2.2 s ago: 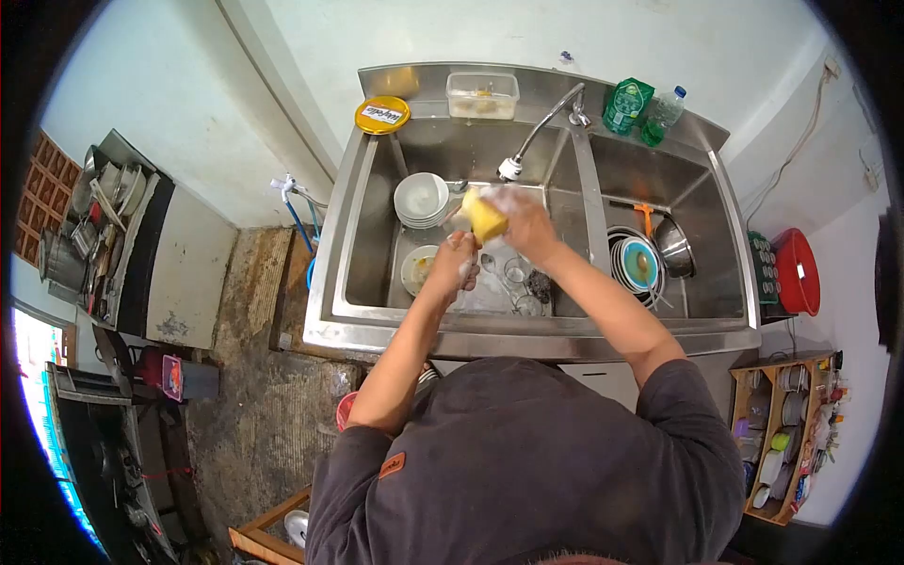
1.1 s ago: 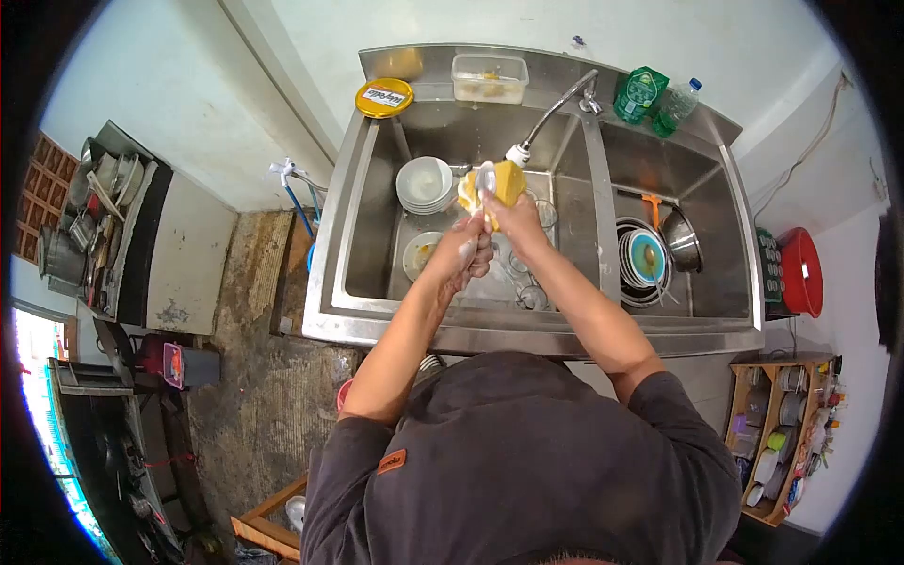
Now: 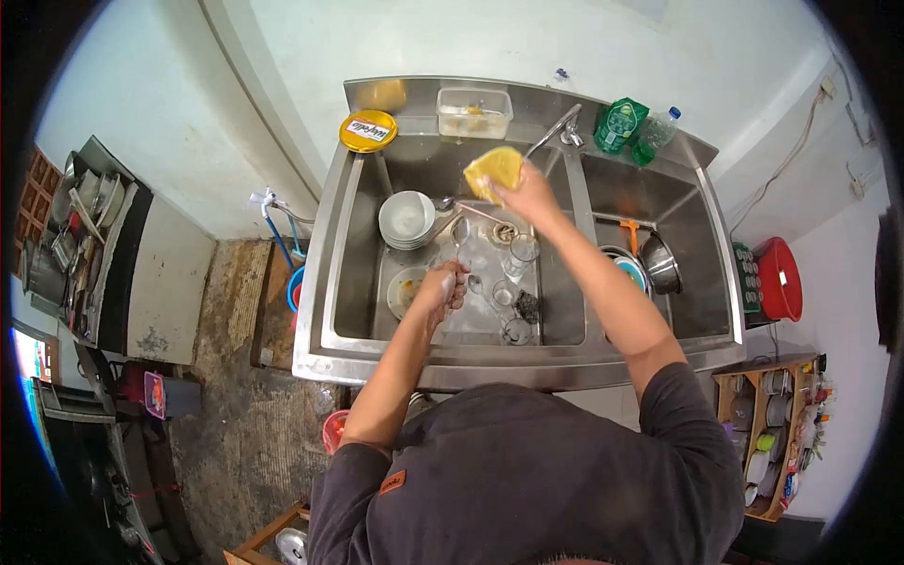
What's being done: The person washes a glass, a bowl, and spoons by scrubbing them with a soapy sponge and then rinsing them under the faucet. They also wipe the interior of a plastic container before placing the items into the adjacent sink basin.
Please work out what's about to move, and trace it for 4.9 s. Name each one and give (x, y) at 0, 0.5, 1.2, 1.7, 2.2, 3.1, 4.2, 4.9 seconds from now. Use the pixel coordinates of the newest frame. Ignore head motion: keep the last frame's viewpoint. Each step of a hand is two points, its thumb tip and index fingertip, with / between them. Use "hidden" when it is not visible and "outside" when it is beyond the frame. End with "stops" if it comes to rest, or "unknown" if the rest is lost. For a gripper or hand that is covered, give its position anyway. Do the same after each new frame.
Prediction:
yellow sponge: (493, 172) (468, 90) (466, 92) (455, 243) (496, 232) (489, 253) (548, 274) (546, 267)
metal spoon: (458, 249) (451, 237) (437, 230) (454, 238) (476, 248) (491, 286) (511, 317) (513, 322)
left hand: (459, 261)/(467, 270) (449, 251)/(460, 262) (437, 243)/(447, 247) (457, 255)/(460, 256) (470, 262)/(476, 270) (472, 247)/(473, 249) (513, 305)/(513, 311) (515, 312)/(499, 311)
right hand: (489, 181)/(501, 162) (471, 97)/(477, 78) (467, 103)/(474, 88) (477, 237)/(454, 215) (493, 230)/(493, 225) (477, 268)/(477, 262) (541, 283)/(551, 271) (541, 274)/(552, 263)

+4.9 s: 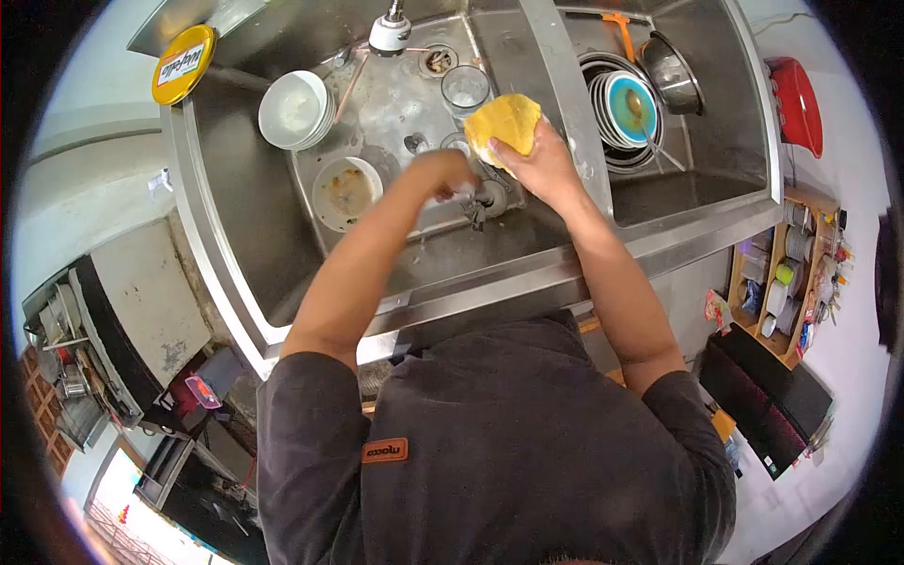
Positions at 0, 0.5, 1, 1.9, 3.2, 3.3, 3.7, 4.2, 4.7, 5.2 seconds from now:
yellow sponge: (503, 126) (498, 127) (495, 132) (385, 187) (372, 206) (383, 142) (384, 142) (368, 160) (366, 129) (370, 150)
metal spoon: (418, 147) (435, 162) (400, 133) (386, 231) (367, 240) (361, 221) (370, 207) (337, 196) (347, 189) (348, 207)
left hand: (475, 190)/(452, 191) (424, 145)/(405, 141) (378, 109)/(370, 106) (386, 215)/(386, 218) (375, 230)/(382, 236) (371, 227)/(382, 231) (362, 217)/(384, 232) (336, 211)/(350, 229) (353, 216)/(362, 226) (349, 219)/(362, 234)
right hand: (496, 143)/(510, 115) (494, 142)/(510, 119) (488, 146)/(503, 120) (399, 198)/(379, 167) (394, 195)/(370, 178) (399, 158)/(386, 137) (379, 154)/(356, 156) (360, 168)/(347, 150) (354, 150)/(358, 124) (356, 167)/(352, 151)

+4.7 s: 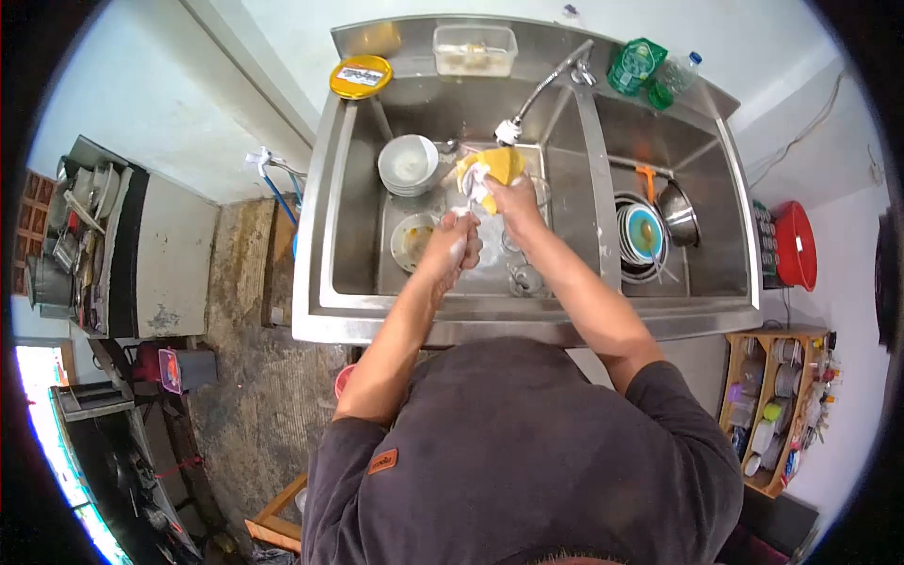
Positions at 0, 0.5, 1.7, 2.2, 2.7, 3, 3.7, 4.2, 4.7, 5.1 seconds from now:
yellow sponge: (493, 172) (488, 187) (470, 188) (510, 155) (483, 181) (481, 182) (509, 193) (558, 198) (576, 192) (583, 186)
metal spoon: (470, 199) (467, 209) hidden (461, 193) (465, 195) (474, 206) (484, 204) (494, 254) (508, 270) (519, 282)
small clear drinking glass: (514, 240) (514, 240) (514, 240) (514, 240) (514, 240) (514, 240) (514, 240) (514, 240) (514, 240) (508, 222)
left hand: (470, 213)/(471, 223) (466, 214)/(471, 225) (467, 204)/(472, 211) (460, 204)/(470, 215) (469, 207)/(479, 219) (454, 182)/(456, 180) (467, 177)/(467, 179) (508, 244)/(508, 247) (540, 277)/(533, 273) (536, 244)/(519, 219)
right hand: (483, 180)/(488, 169) (477, 192)/(475, 185) (490, 189)/(474, 160) (496, 168)/(495, 153) (471, 193)/(469, 190) (471, 196)/(469, 193) (501, 214)/(502, 205) (550, 214)/(553, 203) (570, 203)/(579, 191) (575, 197)/(582, 189)

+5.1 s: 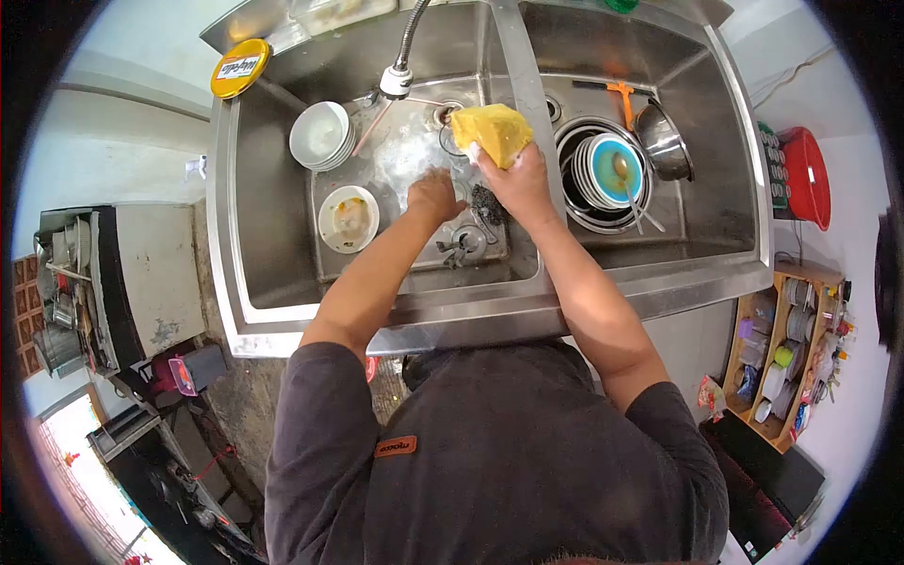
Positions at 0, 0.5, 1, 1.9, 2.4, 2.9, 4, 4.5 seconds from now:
yellow sponge: (492, 133) (485, 131) (487, 130) (484, 129) (420, 176) (362, 191) (371, 126) (315, 214)
small kitchen knife: hidden hidden hidden (471, 214) (372, 190) (348, 225) (307, 168) (331, 177)
small clear drinking glass: (436, 178) (419, 183) (417, 197) stops
left hand: (467, 205)/(443, 176) (437, 209)/(435, 182) (473, 210)/(470, 204) (468, 199)/(470, 200) (370, 200)/(394, 203) (342, 236)/(349, 240) (312, 209)/(311, 211) (326, 217)/(328, 214)
right hand: (479, 152)/(495, 137) (473, 152)/(490, 127) (475, 145)/(489, 127) (471, 144)/(486, 126) (435, 195)/(423, 155) (391, 200)/(352, 178) (363, 145)/(376, 104) (345, 190)/(307, 175)

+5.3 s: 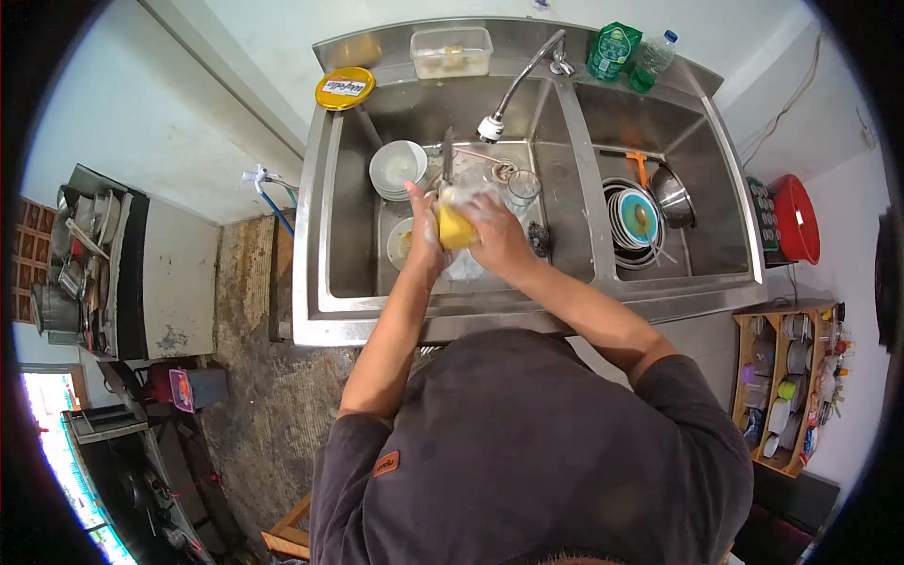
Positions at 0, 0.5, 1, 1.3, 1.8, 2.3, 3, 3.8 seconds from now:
yellow sponge: (455, 225) (467, 213) (559, 195) (573, 195) (568, 191) (567, 187) (564, 179) (562, 177)
metal spoon: (436, 149) (436, 149) (436, 149) (436, 149) (436, 149) (436, 149) (446, 146) (461, 127)
small kitchen knife: (445, 175) (463, 189) (498, 235) (496, 251) (490, 262) (496, 274) stops
left hand: (408, 182)/(457, 194) (430, 180)/(474, 207) (499, 237)/(489, 251) (496, 259)/(486, 255) (479, 280)/(471, 288) (479, 250)/(472, 256) (454, 153)/(448, 148) (470, 129)/(460, 132)
right hand: (475, 226)/(458, 194) (488, 218)/(473, 190) (551, 208)/(559, 188) (575, 203)/(581, 180) (571, 199)/(575, 176) (571, 197)/(573, 171) (567, 190)/(569, 162) (567, 186)/(567, 160)

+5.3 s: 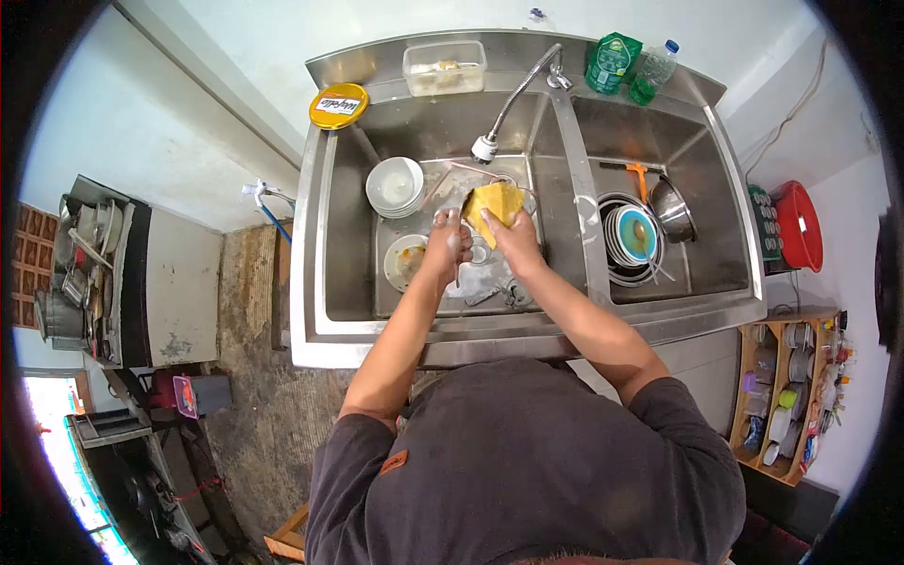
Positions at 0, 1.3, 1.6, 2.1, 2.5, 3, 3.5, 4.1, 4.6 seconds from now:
yellow sponge: (493, 208) (514, 206) (513, 215) (524, 210) (515, 205) (516, 221) (538, 247) (577, 227) (572, 232)
metal spoon: (463, 215) (483, 241) (489, 245) (482, 237) (502, 225) (520, 260) (501, 255) (527, 287) hidden
left hand: (458, 210)/(462, 219) (492, 238)/(493, 249) (497, 243)/(501, 241) (485, 240)/(488, 249) (501, 237)/(506, 242) (497, 223)/(497, 221) (481, 242)/(479, 243) (531, 281)/(529, 287) (514, 294)/(510, 290)
right hand: (483, 214)/(492, 205) (506, 213)/(506, 210) (515, 224)/(523, 207) (512, 213)/(513, 205) (504, 217)/(503, 213) (507, 236)/(505, 239) (535, 270)/(534, 258) (568, 242)/(565, 235) (565, 246)/(562, 237)

